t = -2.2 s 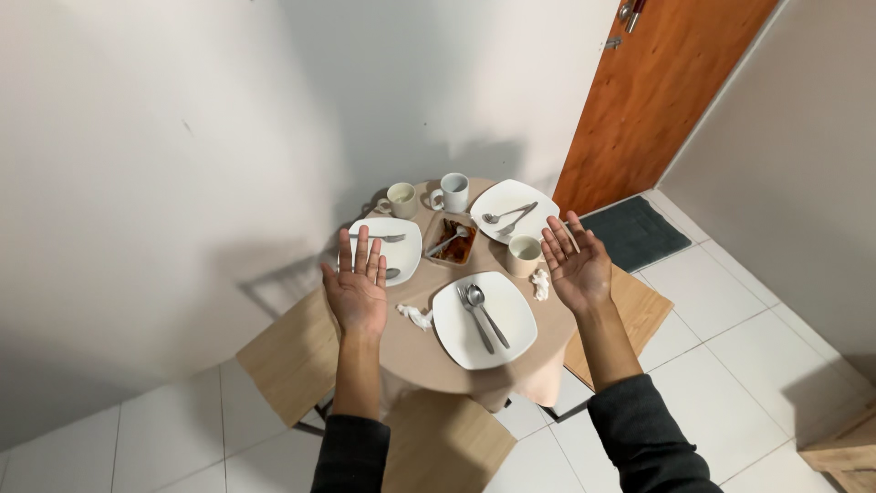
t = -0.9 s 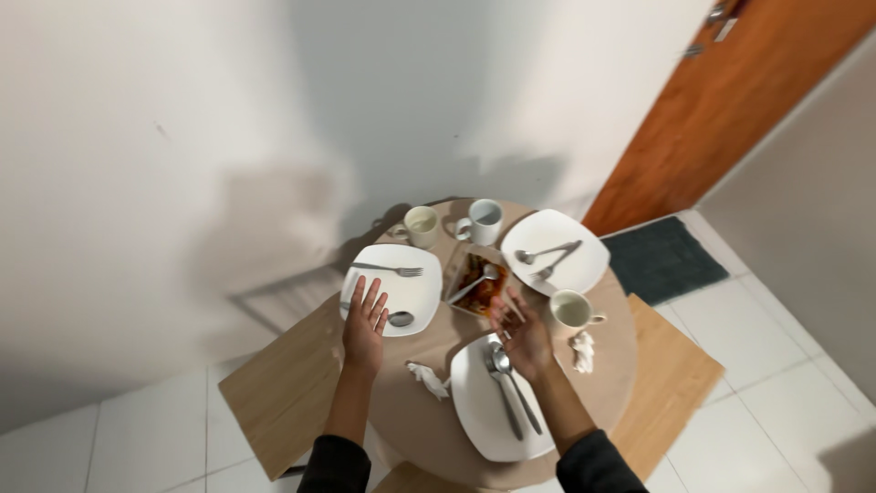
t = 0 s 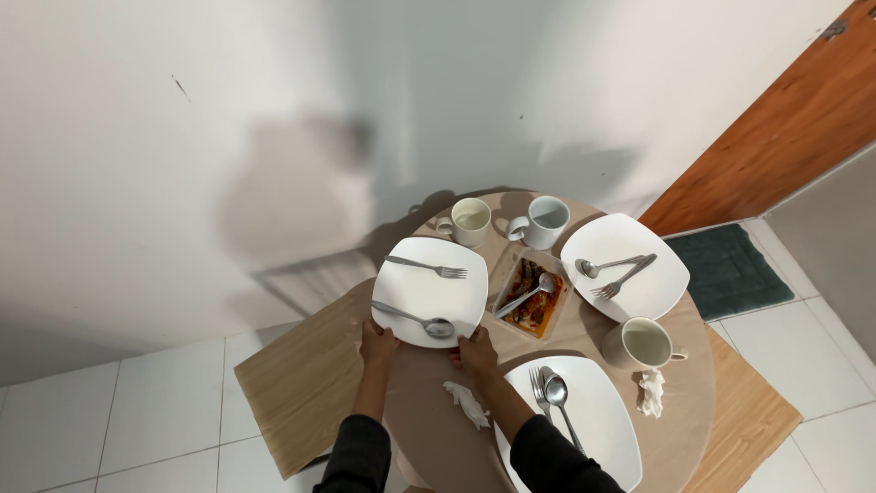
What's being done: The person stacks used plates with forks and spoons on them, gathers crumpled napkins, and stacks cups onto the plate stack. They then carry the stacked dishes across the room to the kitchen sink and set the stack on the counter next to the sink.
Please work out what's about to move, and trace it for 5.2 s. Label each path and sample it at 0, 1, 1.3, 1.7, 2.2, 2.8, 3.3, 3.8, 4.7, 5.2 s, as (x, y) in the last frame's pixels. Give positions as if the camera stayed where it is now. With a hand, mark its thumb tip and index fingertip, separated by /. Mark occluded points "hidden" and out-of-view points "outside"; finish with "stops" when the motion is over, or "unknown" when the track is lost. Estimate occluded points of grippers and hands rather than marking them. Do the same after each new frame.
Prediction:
white square plate: (430, 292) (431, 344) stops
metal fork: (428, 267) (408, 343) (408, 341) (412, 329) (424, 342) (440, 347) (437, 356) (513, 386) (589, 463) (598, 469)
metal spoon: (418, 320) (455, 362) (458, 359) (450, 359) (464, 349) (456, 346) (450, 355) (525, 389) (606, 468) (622, 481)
left hand: (391, 324)/(373, 307) (461, 403)/(473, 414) (424, 382)/(423, 398) (396, 357)/(400, 354) (426, 356)/(423, 353) (432, 372)/(427, 367) (442, 386)/(439, 380) (517, 415)/(502, 404) (568, 464)/(553, 436) (573, 468)/(558, 435)
right hand: (460, 336)/(467, 331) (487, 364)/(497, 328) (480, 362)/(505, 345) (447, 356)/(450, 369) (443, 360)/(451, 369) (440, 360)/(447, 366) (443, 369)/(443, 369) (514, 394)/(508, 397) (573, 456)/(573, 460) (576, 462)/(584, 456)

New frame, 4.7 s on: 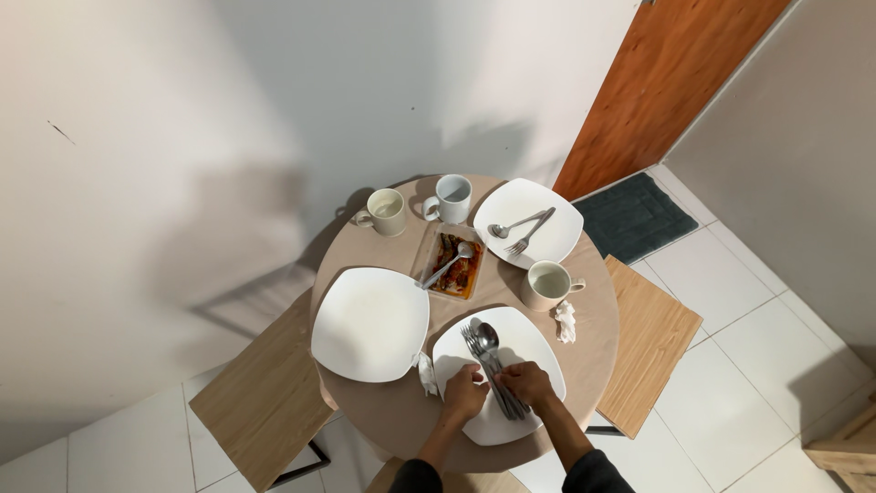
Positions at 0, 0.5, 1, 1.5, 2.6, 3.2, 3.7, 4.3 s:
white square plate: (371, 323) (371, 323) (371, 323) (369, 324) (343, 344) (340, 305) (408, 308) (440, 366)
white square plate: (498, 374) (498, 374) (498, 374) (498, 374) (496, 377) (509, 377) (540, 365) (526, 365)
metal fork: (483, 360) (485, 360) (487, 390) (487, 390) (483, 378) (499, 379) (534, 368) (521, 367)
metal spoon: (494, 359) (496, 358) (494, 388) (494, 388) (490, 378) (506, 379) (543, 368) (530, 368)
metal fork and spoon pair: (498, 367) (498, 367) (498, 367) (498, 367) (497, 370) (510, 368) (540, 357) (528, 359)
left hand: (490, 381)/(477, 363) (494, 383)/(482, 361) (444, 350)/(432, 331) (347, 340)/(325, 324) (292, 388)/(282, 384) (284, 360)/(278, 355) (358, 360)/(349, 356) (438, 417)/(427, 409)
right hand: (497, 377)/(499, 380) (500, 380)/(506, 374) (503, 363)/(511, 358) (461, 333)/(468, 325) (539, 358)/(546, 353) (556, 361)/(554, 361) (601, 358)/(599, 358) (587, 362)/(582, 361)

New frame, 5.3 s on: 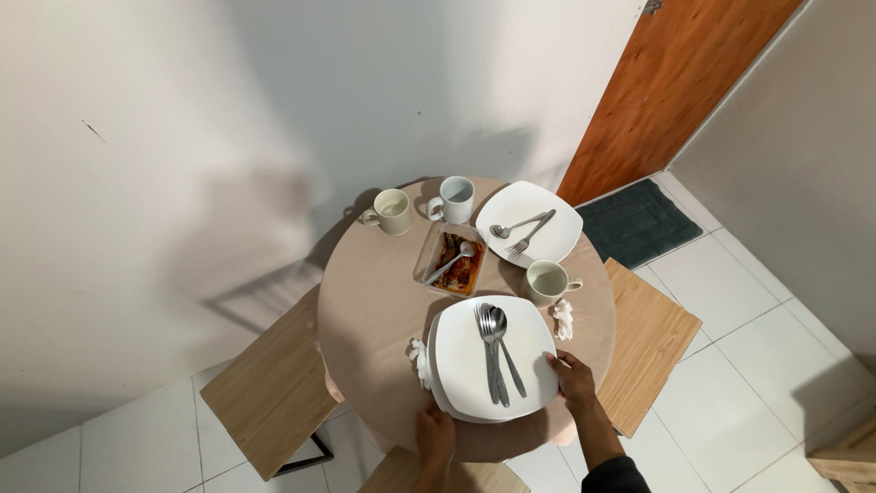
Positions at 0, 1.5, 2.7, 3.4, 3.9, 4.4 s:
metal fork and spoon pair: (498, 351) (487, 358) stops
metal spoon and fork pair: (523, 230) (523, 230) (523, 230) (520, 233) (523, 240) (536, 210)
left hand: (445, 408)/(435, 405) (439, 377)/(424, 360) (467, 229)/(454, 215) (496, 233)/(490, 215) (486, 235)/(484, 220) (475, 233)/(475, 215)
right hand: (546, 352)/(547, 352) (539, 360)/(549, 350) (568, 207)/(568, 195) (533, 218)/(517, 210) (538, 226)/(540, 226) (552, 211)/(552, 209)

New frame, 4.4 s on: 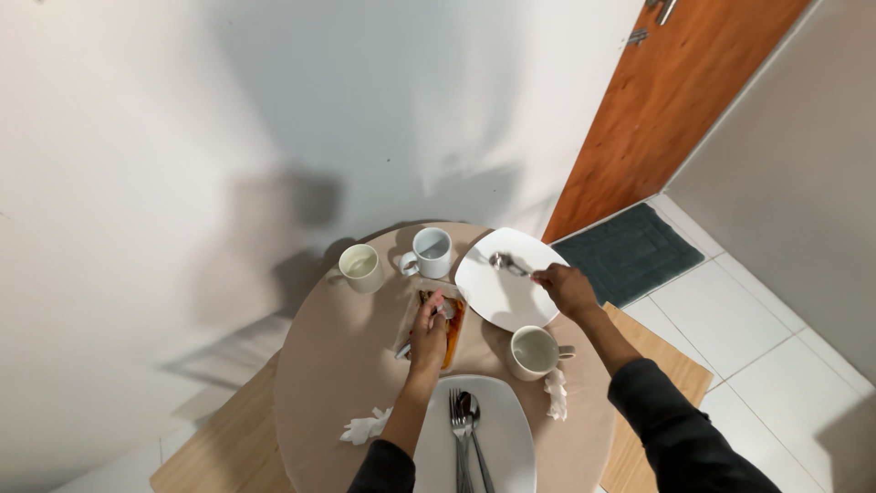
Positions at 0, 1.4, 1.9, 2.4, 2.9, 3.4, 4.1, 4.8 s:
metal spoon and fork pair: (516, 267) (446, 434) (453, 432) (450, 437) (450, 438) (456, 448) stops
left hand: (441, 310)/(441, 287) (447, 465)/(452, 467) (450, 465)/(449, 462) (446, 467)/(442, 467) (445, 471)/(439, 469) (442, 459)/(429, 454) (457, 351)/(447, 336) (483, 312)/(480, 298)
right hand: (531, 277)/(531, 274) (468, 479)/(474, 484) (480, 480)/(483, 471) (466, 486)/(470, 467) (462, 485)/(467, 471) (469, 478)/(476, 466) (555, 313)/(563, 306) (545, 303)/(547, 309)

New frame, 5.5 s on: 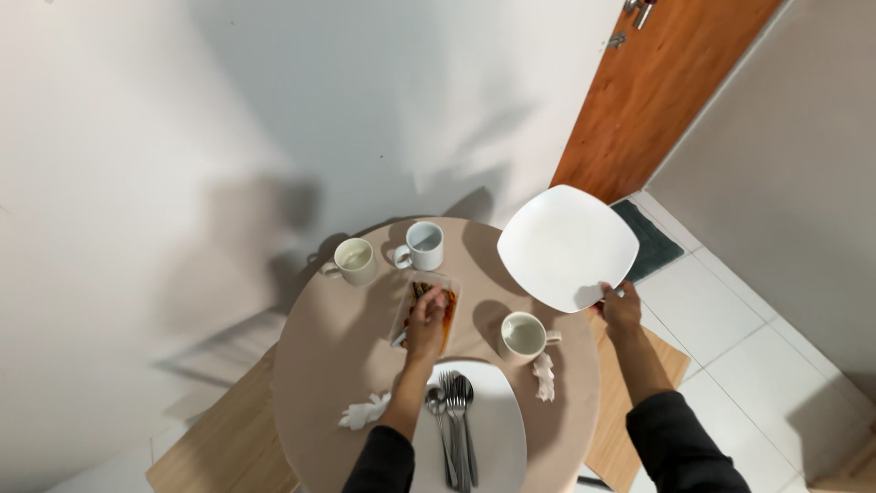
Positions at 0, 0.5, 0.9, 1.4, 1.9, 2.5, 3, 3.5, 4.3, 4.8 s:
white square plate: (465, 429) (465, 429) (462, 430) (449, 427) (451, 431) (403, 439) (396, 447) (433, 442) (442, 441) (441, 443)
white square plate: (568, 248) (569, 314) (554, 384) (557, 463) outside (537, 478) (473, 454) (492, 430) hidden hidden
metal fork and spoon pair: (461, 427) (461, 427) (461, 427) (461, 425) (452, 428) (405, 433) (396, 442) (432, 436) (443, 433) (443, 436)
metal spoon and fork pair: (448, 430) (448, 430) (447, 431) (447, 429) (438, 433) (391, 439) (383, 449) (419, 442) (430, 439) (430, 442)
left hand: (443, 289)/(444, 273) (399, 395)/(400, 376) (398, 461)/(381, 449) (412, 473)/(401, 459) (398, 472)/(395, 457) (338, 489)/(339, 474) outside/(323, 490) (369, 489)/(371, 472) (386, 480)/(381, 468) (381, 492)/(385, 480)
right hand: (600, 276)/(606, 274) (622, 347)/(622, 344) (614, 414)/(610, 412) (621, 485)/(619, 483) outside (592, 485)/(588, 474) (495, 447)/(490, 428) (500, 425)/(506, 410) (497, 439)/(498, 411) (495, 440)/(495, 410)

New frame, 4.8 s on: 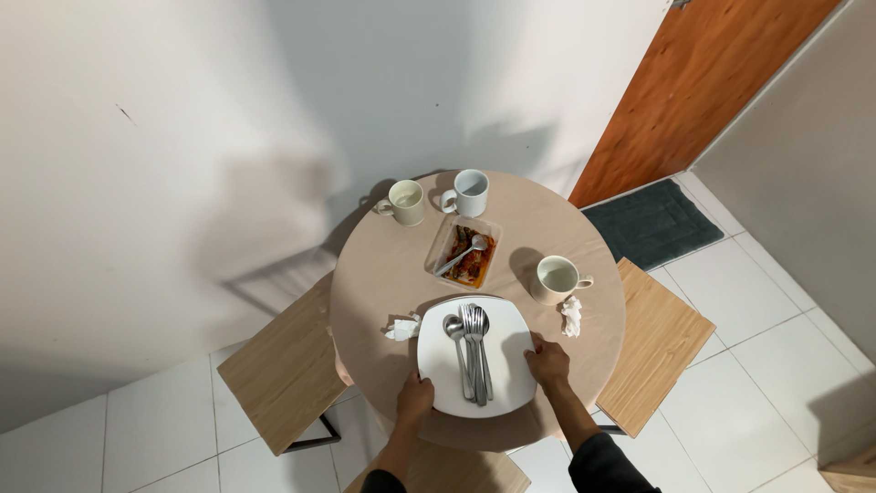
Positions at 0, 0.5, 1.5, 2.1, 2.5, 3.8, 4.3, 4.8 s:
metal fork and spoon pair: (478, 352) (477, 352) (471, 327) (462, 338) (451, 349) (452, 361) stops
metal spoon and fork pair: (465, 356) (465, 354) (458, 330) (450, 339) (443, 350) (441, 367) stops
beige mug: (554, 279) (554, 279) (555, 276) (552, 272) (501, 302) (469, 321) stops
left hand: (427, 378)/(429, 374) (431, 389)/(416, 372) (497, 358)/(501, 335) (478, 353)/(474, 330) (462, 362)/(454, 333) (428, 343)/(419, 313) (406, 278)/(392, 251) (408, 271)/(396, 244)
right hand: (526, 352)/(528, 330) (528, 352)/(531, 329) (574, 274)/(583, 268) (572, 274)/(579, 281) (522, 300)/(530, 311) (485, 295)/(501, 297) (489, 226)/(503, 215) (455, 201)/(457, 198)

